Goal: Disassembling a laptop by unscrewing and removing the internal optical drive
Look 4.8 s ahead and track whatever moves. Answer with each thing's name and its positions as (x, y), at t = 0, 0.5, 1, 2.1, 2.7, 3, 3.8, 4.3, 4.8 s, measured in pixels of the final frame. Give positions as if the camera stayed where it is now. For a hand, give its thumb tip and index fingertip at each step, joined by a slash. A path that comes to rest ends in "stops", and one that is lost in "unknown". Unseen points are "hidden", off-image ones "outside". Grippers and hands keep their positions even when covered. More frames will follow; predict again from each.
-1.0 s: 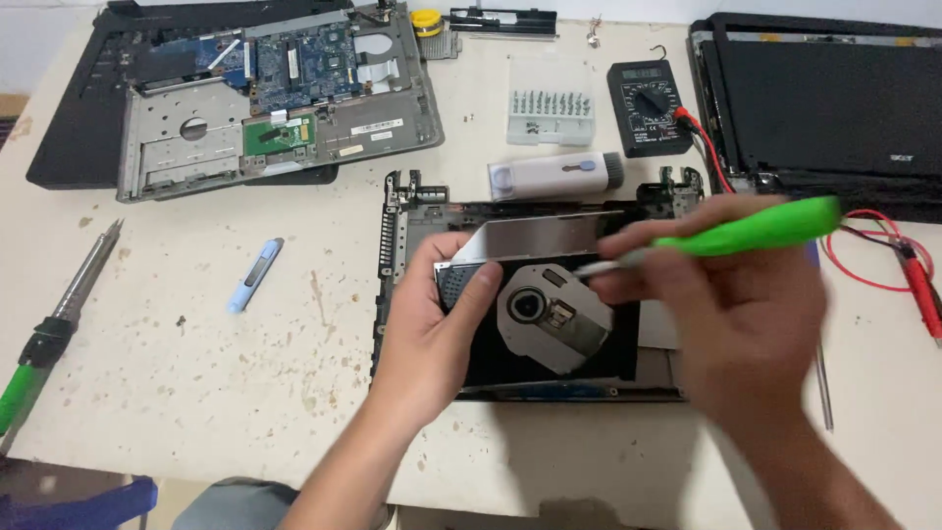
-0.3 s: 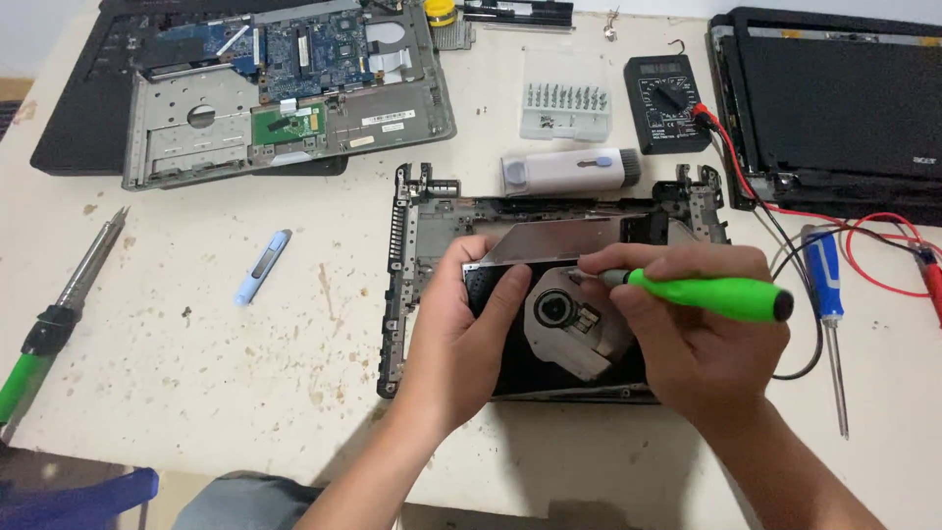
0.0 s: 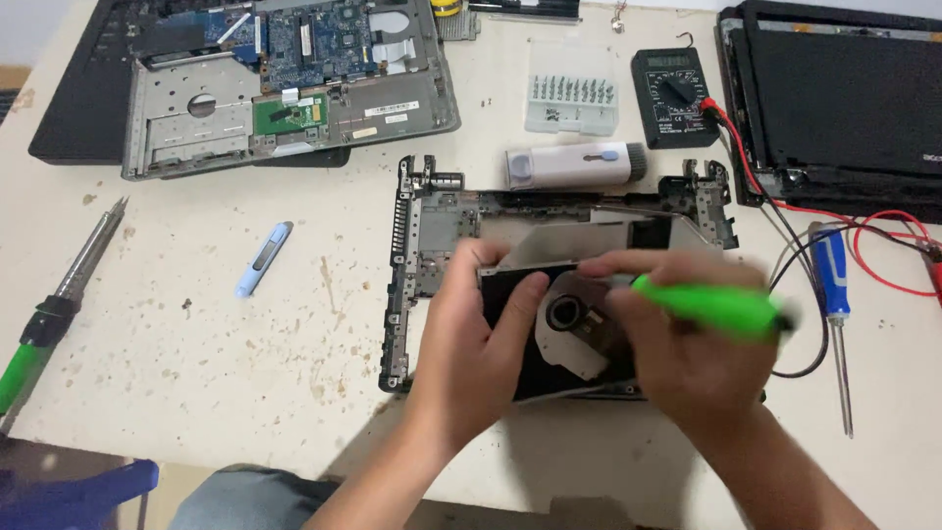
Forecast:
black and silver optical drive: (574, 314) (580, 322) (578, 317) (582, 318) (584, 326) (586, 328) (580, 324) stops
green-handled screwdriver: (689, 300) (704, 241) (711, 254) (741, 240) (705, 231) (699, 230) (663, 296) (632, 337) (608, 350)
left hand: (534, 278)/(522, 264) (552, 294)/(536, 275) (535, 320)/(530, 262) (520, 278)/(528, 269) (550, 295)/(543, 284) (558, 301)/(548, 285) (541, 303)/(535, 271) (537, 296)/(541, 276) (534, 299)/(537, 278)
right hand: (620, 287)/(648, 284) (661, 239)/(682, 236) (662, 252)/(684, 249) (689, 227)/(727, 228) (665, 226)/(681, 222) (658, 223)/(672, 232) (667, 294)/(621, 268) (636, 331)/(591, 293) (613, 346)/(575, 292)

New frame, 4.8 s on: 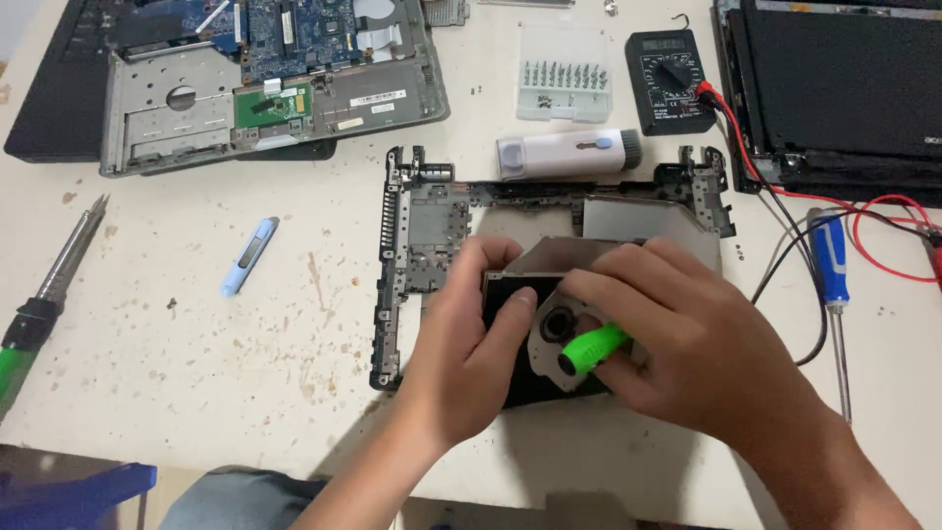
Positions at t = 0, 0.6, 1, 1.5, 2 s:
black and silver optical drive: (568, 321) (572, 337) (564, 343) (560, 324) (531, 282)
green-handled screwdriver: (601, 343) (591, 305) (583, 329) (596, 341) (629, 319)
left hand: (523, 293)/(526, 271) (535, 302)/(541, 284) (530, 302)/(539, 285) (515, 287)/(517, 262) (470, 258)/(467, 236)
right hand: (605, 339)/(566, 284) (591, 314)/(576, 305) (584, 336)/(560, 313) (623, 326)/(557, 295) (589, 291)/(595, 253)

